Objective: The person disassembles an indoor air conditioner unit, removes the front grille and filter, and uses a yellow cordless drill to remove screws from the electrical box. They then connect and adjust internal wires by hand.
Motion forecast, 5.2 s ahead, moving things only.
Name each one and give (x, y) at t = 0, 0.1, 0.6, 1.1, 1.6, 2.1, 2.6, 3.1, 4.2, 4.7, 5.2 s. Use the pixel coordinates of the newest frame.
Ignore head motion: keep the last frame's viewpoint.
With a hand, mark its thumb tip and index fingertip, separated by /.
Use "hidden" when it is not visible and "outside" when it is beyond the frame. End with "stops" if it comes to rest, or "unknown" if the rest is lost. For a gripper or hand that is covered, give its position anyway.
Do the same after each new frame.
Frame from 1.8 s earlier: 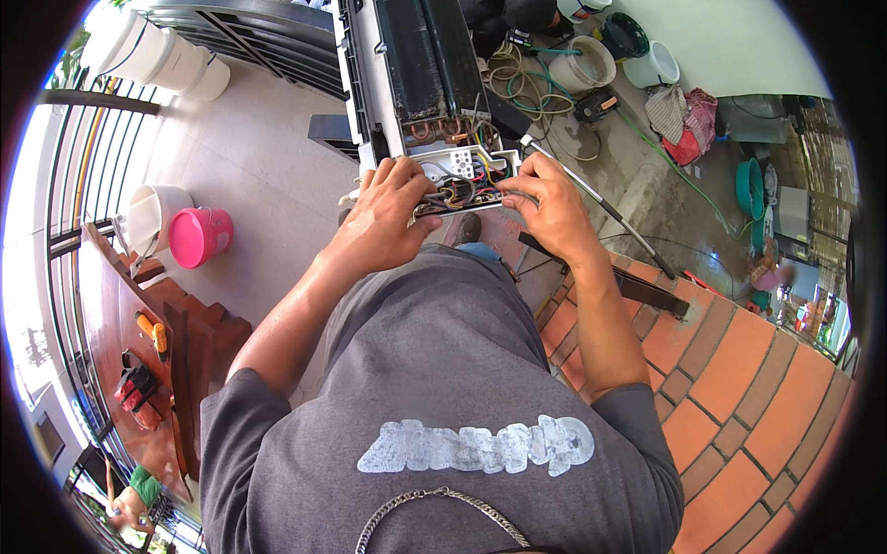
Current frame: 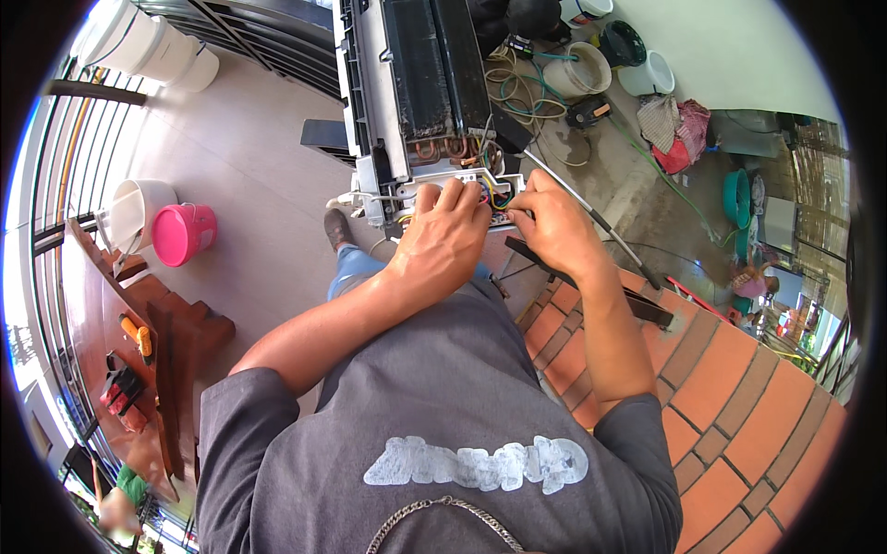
bundle of multicolored electrical wires: (495, 202) (497, 205) (495, 210) (500, 206) (494, 206) (494, 213) (495, 213) (488, 213) (456, 213) (453, 211) (457, 217)
left hand: (467, 237)/(482, 215) (470, 238)/(482, 219) (469, 239)/(488, 219) (481, 216)/(481, 211) (484, 218)/(486, 208) (480, 228)/(485, 216) (486, 233)/(490, 214) (486, 223)/(489, 204) (427, 227)/(432, 213) (426, 205)/(419, 197) (429, 227)/(428, 212)
right hand: (514, 218)/(515, 213) (514, 216)/(515, 213) (514, 215)/(514, 208) (523, 217)/(516, 204) (506, 215)/(505, 206) (504, 229)/(503, 210) (510, 216)/(506, 212) (504, 215)/(507, 213) (492, 232)/(488, 229) (486, 229)/(484, 221) (487, 238)/(472, 231)

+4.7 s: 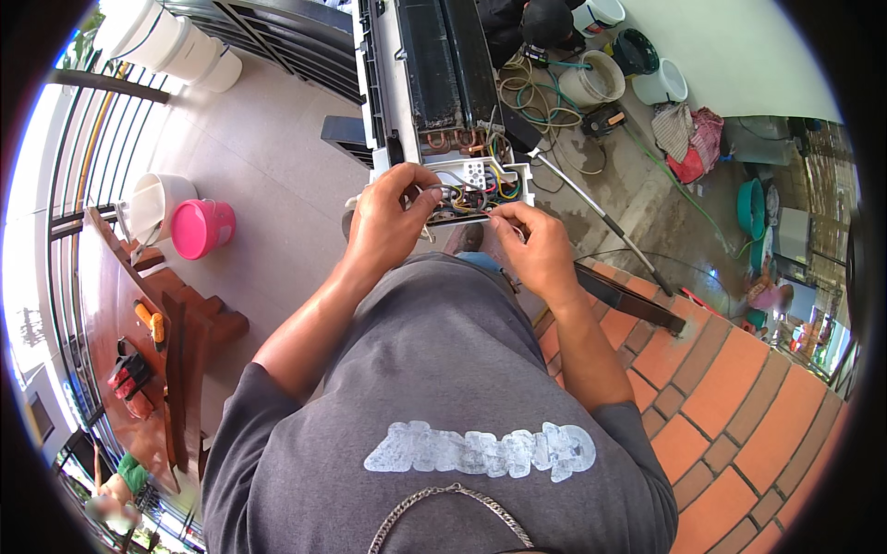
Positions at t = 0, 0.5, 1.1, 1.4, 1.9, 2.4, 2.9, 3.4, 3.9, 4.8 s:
bundle of multicolored electrical wires: (463, 202) (467, 208) (475, 225) (468, 227) (474, 208) (471, 213) (479, 208) (474, 212) (477, 212) (466, 210)
left hand: (437, 195)/(431, 188) (439, 215)/(439, 201) (436, 270)/(459, 265) (425, 272)/(441, 264) (469, 179)/(473, 181) (463, 232)/(451, 217) (463, 231)/(458, 209) (456, 210)/(464, 199) (462, 216)/(462, 194) (445, 211)/(444, 200)
right hand: (495, 220)/(494, 214) (495, 229)/(481, 223) (499, 229)/(484, 222) (500, 235)/(491, 224) (499, 229)/(484, 217) (504, 229)/(501, 214) (506, 200)/(507, 191) (501, 203)/(499, 194) (499, 205)/(488, 200) (492, 210)/(487, 190)

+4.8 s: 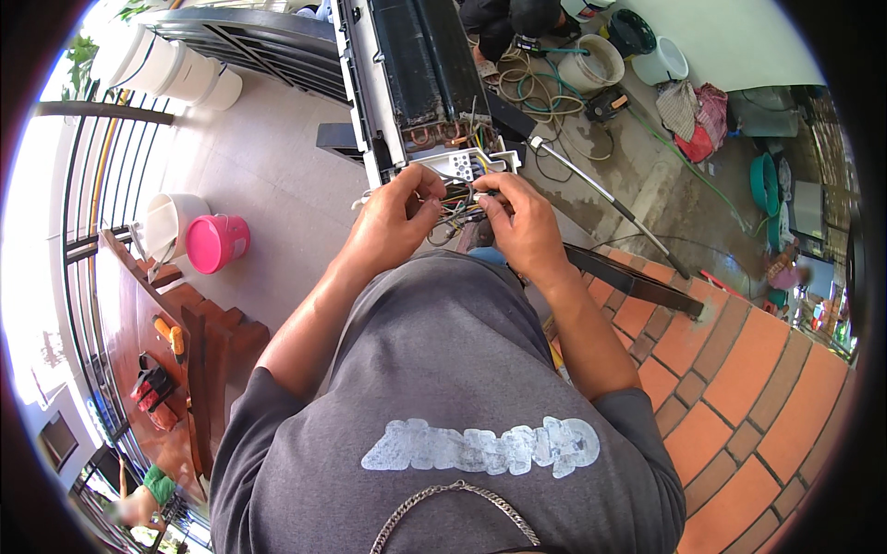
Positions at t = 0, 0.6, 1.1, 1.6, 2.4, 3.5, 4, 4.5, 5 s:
bundle of multicolored electrical wires: (459, 204) (476, 202) (475, 200) (476, 201) (438, 203) (454, 198) (477, 195) stops
left hand: (437, 206)/(436, 195) (465, 203)/(465, 195) (467, 213)/(460, 204) (465, 210)/(460, 201) (419, 218)/(417, 214) (411, 184)/(410, 176) (446, 196)/(444, 188) (452, 205)/(455, 189) (454, 214)/(457, 191)
right hand: (485, 201)/(478, 181) (497, 201)/(489, 187) (497, 192)/(497, 180) (490, 200)/(491, 186) (451, 209)/(447, 186) (480, 167)/(471, 160) (522, 191)/(518, 184) (499, 201)/(495, 191) (504, 196)/(502, 190)

